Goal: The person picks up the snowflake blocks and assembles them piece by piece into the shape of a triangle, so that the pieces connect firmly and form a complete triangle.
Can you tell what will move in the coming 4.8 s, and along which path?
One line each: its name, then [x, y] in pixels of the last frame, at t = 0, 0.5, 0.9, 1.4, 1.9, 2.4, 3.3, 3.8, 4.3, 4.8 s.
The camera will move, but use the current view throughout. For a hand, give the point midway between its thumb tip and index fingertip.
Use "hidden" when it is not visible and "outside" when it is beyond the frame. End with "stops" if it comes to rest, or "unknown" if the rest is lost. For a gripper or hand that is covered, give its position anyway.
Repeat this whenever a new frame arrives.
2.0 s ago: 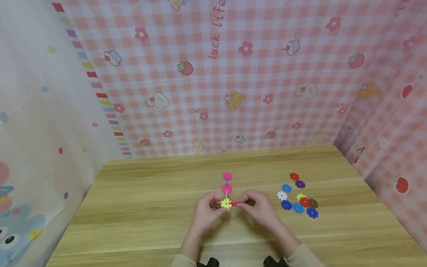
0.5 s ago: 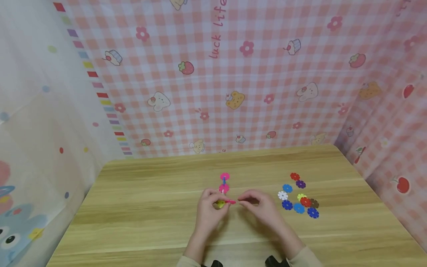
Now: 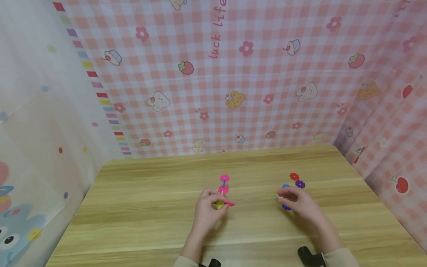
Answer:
red snowflake block: [305, 201] [305, 201] [305, 201] [308, 199] [293, 196] [253, 202] [235, 205] stops
right hand: [274, 194] [295, 194] [297, 197] [300, 196] [289, 189] [252, 197] [235, 199] stops

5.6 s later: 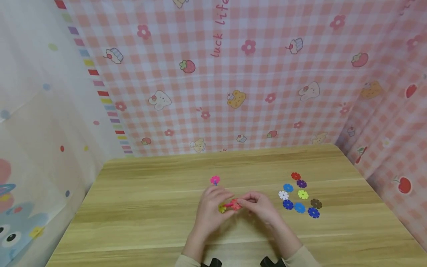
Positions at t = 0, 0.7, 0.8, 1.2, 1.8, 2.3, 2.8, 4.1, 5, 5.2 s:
brown snowflake block: [316, 203] [316, 203] [316, 203] [316, 203] [316, 203] [316, 203] [318, 203] [241, 204] stops
right hand: [236, 199] [257, 194] [265, 195] [294, 196] [310, 199] [311, 199] [312, 200] [241, 199] stops

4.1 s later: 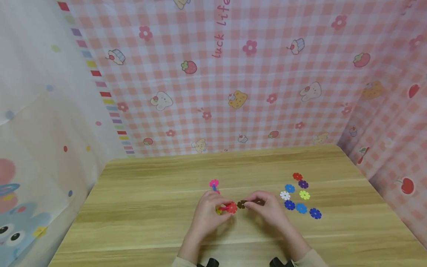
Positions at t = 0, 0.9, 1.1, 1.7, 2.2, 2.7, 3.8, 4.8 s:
multicolored snowflake block assembly: [217, 192] [215, 186] [215, 189] [213, 190] [207, 192] stops
red snowflake block: [232, 208] [232, 207] [232, 205] [228, 206] [223, 209] [223, 209] stops
dark blue snowflake block: [316, 214] [316, 214] [316, 214] [316, 214] [316, 214] hidden [316, 214] [277, 207]
right hand: [243, 200] [238, 201] [240, 199] [239, 202] [245, 199] [286, 195] [309, 210] [274, 201]

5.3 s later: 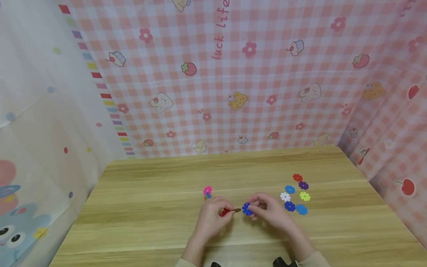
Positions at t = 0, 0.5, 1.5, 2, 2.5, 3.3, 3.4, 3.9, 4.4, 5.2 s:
brown snowflake block: [237, 210] [237, 212] [231, 210] stops
dark blue snowflake block: [248, 209] [246, 211] [238, 211] stops
light blue snowflake block: [302, 210] [302, 210] [302, 210] [302, 210] [302, 210] [302, 210] [302, 210] [305, 211] [305, 210] [254, 207]
right hand: [246, 203] [243, 205] [239, 203] [260, 198] [291, 198] [297, 204] [296, 204] [297, 206] [298, 203] [254, 202]

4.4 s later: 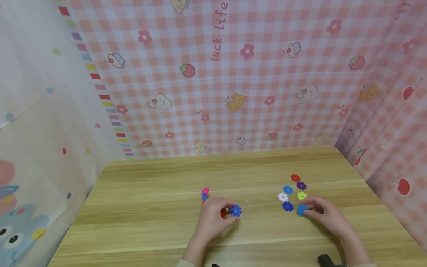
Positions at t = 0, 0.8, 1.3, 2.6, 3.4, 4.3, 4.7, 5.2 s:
multicolored snowflake block assembly: [205, 197] [204, 196] [202, 197] [220, 209] [219, 219] stops
red snowflake block: [223, 214] [222, 213] [222, 212] [226, 210] [230, 219] [230, 228] stops
brown snowflake block: [228, 211] [227, 211] [227, 210] [234, 207] [237, 216] [237, 226] stops
dark blue snowflake block: [236, 211] [235, 210] [235, 209] [241, 205] [245, 213] [244, 224] stops
light blue snowflake block: [302, 210] [252, 206] [244, 207] [250, 203] [252, 209] [253, 223] stops
left hand: [235, 208] [234, 207] [234, 206] [221, 196] [207, 191] [213, 194] stops
right hand: [296, 203] [252, 203] [245, 203] [248, 202] [252, 206] [256, 207] [283, 195] [297, 193]

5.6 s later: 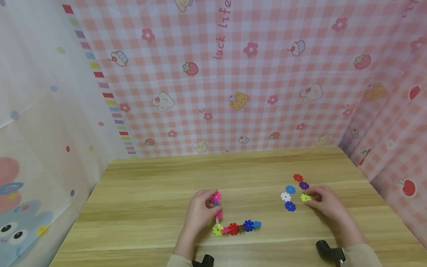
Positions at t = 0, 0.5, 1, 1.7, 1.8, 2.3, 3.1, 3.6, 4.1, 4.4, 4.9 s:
red snowflake block: [234, 229] [234, 229] [235, 230] [236, 231] [236, 231] [237, 231] [239, 228] [242, 226] stops
brown snowflake block: [242, 227] [242, 228] [243, 229] [244, 229] [244, 229] [245, 230] [247, 227] [250, 224] stops
dark blue snowflake block: [249, 225] [249, 225] [251, 227] [252, 228] [252, 228] [252, 229] [254, 227] [256, 224] stops
light blue snowflake block: [258, 224] [258, 225] [259, 226] hidden hidden hidden hidden hidden hidden hidden [266, 220]
yellow snowflake block: [306, 198] [288, 197] [240, 198] [228, 197] [228, 197] [228, 197] [231, 194] stops
left hand: [218, 196] [218, 196] [219, 197] [221, 197] [221, 197] [222, 196] [224, 193] [228, 190] [229, 192] stops
right hand: [300, 195] [284, 192] [240, 194] [229, 195] [228, 195] [228, 194] [231, 192] [232, 193] [233, 192] [243, 189] [278, 186]

